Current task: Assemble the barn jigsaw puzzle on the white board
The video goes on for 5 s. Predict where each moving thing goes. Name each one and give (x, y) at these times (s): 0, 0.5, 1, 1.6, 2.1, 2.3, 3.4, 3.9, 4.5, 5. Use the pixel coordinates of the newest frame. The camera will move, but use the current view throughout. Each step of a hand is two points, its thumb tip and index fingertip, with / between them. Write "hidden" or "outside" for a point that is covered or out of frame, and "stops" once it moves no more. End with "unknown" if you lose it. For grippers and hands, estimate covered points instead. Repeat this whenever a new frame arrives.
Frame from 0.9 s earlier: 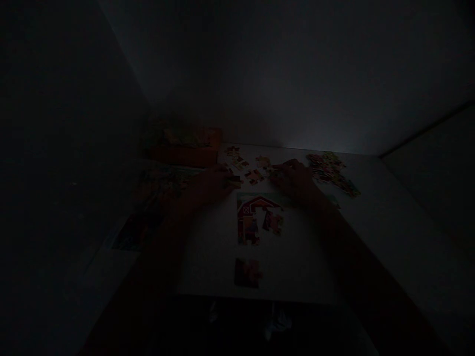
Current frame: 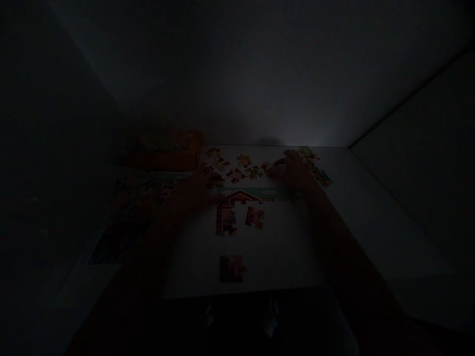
yellow puzzle piece: (244, 160) (244, 160) (244, 160) (244, 160) (246, 161) (261, 190) (253, 216) (270, 192) (228, 237) (226, 235)
left hand: (222, 198)/(219, 178) (215, 185)/(207, 177) (210, 180)/(207, 170) (202, 166)/(200, 160) (207, 169)/(208, 170) (213, 170)/(212, 172) (231, 213)/(234, 183) (232, 205)/(232, 184) (227, 199)/(224, 178) (226, 201)/(225, 181)
right hand: (267, 172)/(273, 166) (266, 167)/(272, 160) (271, 164)/(272, 158) (255, 168)/(255, 159) (246, 161)/(251, 156) (257, 182)/(258, 176) (251, 226)/(246, 207) (267, 198)/(267, 182) (238, 243)/(229, 225) (237, 237)/(227, 227)

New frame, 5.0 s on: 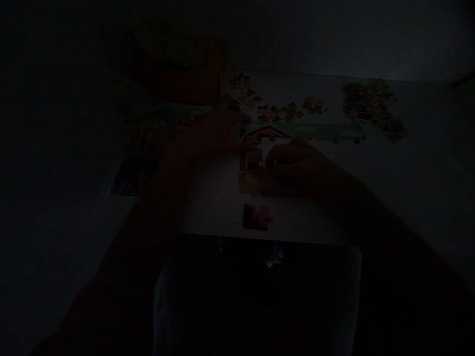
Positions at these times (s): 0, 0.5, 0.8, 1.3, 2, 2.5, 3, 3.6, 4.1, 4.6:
brown and pink corner puzzle piece: (256, 217) (256, 217) (256, 217) (253, 214) (249, 206) stops
pink pig puzzle piece: (285, 169) (285, 169) (285, 169) (285, 169) (285, 169) (284, 167) (282, 189) (265, 197) stops
left hand: (250, 148)/(250, 123) (250, 148)/(250, 122) (252, 149)/(250, 116) (252, 146)/(249, 116) (249, 195)/(254, 166) (249, 195)/(250, 168) (252, 195)/(248, 166) (253, 194)/(256, 173) stops
right hand: (261, 188)/(250, 176) (261, 191)/(250, 178) (260, 193)/(253, 178) (261, 221)/(257, 204) (261, 211)/(258, 193) (285, 170)/(297, 151) (285, 187)/(282, 168) (276, 194)/(270, 185) (267, 201)/(263, 189) (269, 203)/(264, 193)

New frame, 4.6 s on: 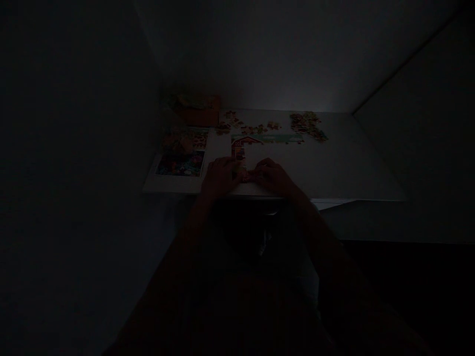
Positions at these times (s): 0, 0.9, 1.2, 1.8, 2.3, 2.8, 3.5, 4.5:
brown and green edge puzzle piece: (223, 131) (223, 131) (223, 131) (222, 131) (221, 132) (275, 165) (274, 165) (272, 177)
left hand: (241, 175)/(240, 163) (240, 174)/(240, 164) (234, 162)/(228, 150) unknown
right hand: (251, 178)/(248, 175) (261, 172)/(259, 170) (279, 167)/(277, 168) (275, 167)/(274, 167) (275, 167)/(274, 167) (281, 163)/(280, 156) (274, 167)/(277, 157) (267, 181)/(267, 171)

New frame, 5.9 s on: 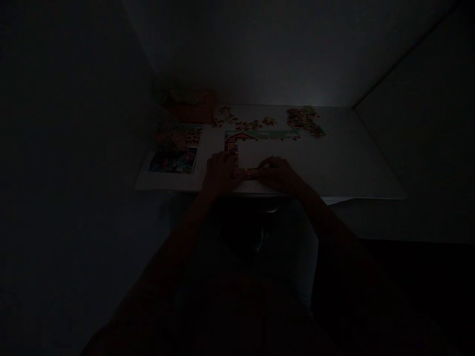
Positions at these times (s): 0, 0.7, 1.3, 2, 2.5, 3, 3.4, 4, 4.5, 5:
red and yellow patterned puzzle piece: hidden (217, 123) (216, 125) (252, 155) (252, 155) hidden hidden hidden hidden hidden
green puzzle piece: (255, 125) hidden hidden hidden hidden (255, 125) (255, 151) stops
yellow-green and brown puzzle piece: (269, 122) (269, 122) (269, 122) hidden hidden hidden (268, 121) (269, 115) (278, 140) (287, 140)
right hand: (259, 178)/(250, 175) (235, 140)/(235, 136) (218, 131)/(222, 126) (258, 127)/(258, 124) (247, 120)/(248, 121) (254, 129)/(256, 125) (261, 121)/(263, 123) (269, 111)/(272, 113) (280, 136)/(280, 135) (281, 139)/(284, 135)

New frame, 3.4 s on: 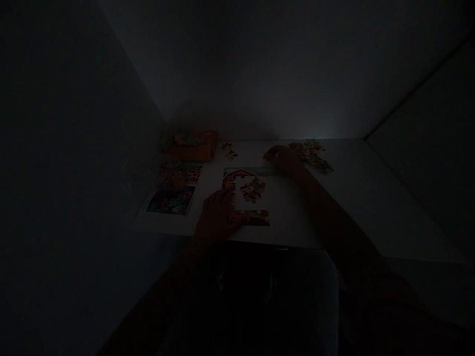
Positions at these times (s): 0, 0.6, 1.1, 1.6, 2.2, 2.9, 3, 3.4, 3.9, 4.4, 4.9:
green puzzle piece: (255, 187) (255, 187) (255, 187) (255, 187) (255, 187) (255, 187) (255, 187) (255, 187) (255, 187) (257, 189) (276, 212)
yellow-green and brown puzzle piece: (270, 156) (268, 155) (280, 179) (290, 180) (293, 185) (284, 190) (283, 190) (284, 191) (298, 196) stops
left hand: (245, 216)/(235, 192) (246, 215)/(236, 192) (246, 214)/(235, 191) (245, 215)/(234, 190) (245, 215)/(235, 190) (244, 214)/(235, 191) (244, 214)/(235, 191) (244, 215)/(235, 190) (235, 213)/(230, 190) (256, 196)/(250, 187) (271, 219)/(267, 199)
right hand: (262, 156)/(266, 157) (267, 151)/(271, 151) (281, 175)/(283, 172) (281, 180)/(285, 173) (284, 179)/(288, 175) (283, 189)/(285, 181) (284, 192)/(285, 183) (284, 195)/(284, 186) (298, 198)/(295, 191) (289, 178)/(292, 176) (290, 177)/(288, 177)

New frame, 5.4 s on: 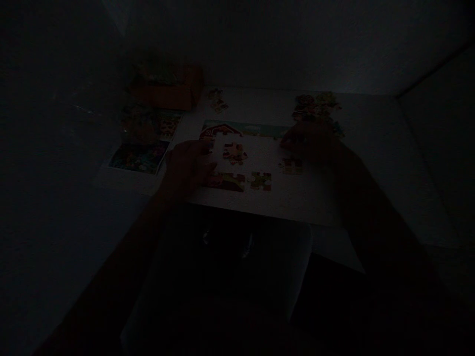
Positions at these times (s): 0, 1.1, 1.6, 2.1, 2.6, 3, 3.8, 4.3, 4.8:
orange and pink puzzle piece: (235, 153) (205, 142) hidden hidden hidden hidden hidden hidden hidden
puzzle piece with teal back: (220, 104) (220, 104) (220, 104) (223, 101) (228, 97) (237, 68) (239, 152) stops
cream and red puzzle piece: (215, 95) (215, 95) (215, 95) (215, 95) (215, 95) (215, 95) (215, 95) (225, 102) (238, 111)
left hand: (213, 165)/(210, 144) (203, 154)/(200, 136) (219, 123)/(211, 110) unknown

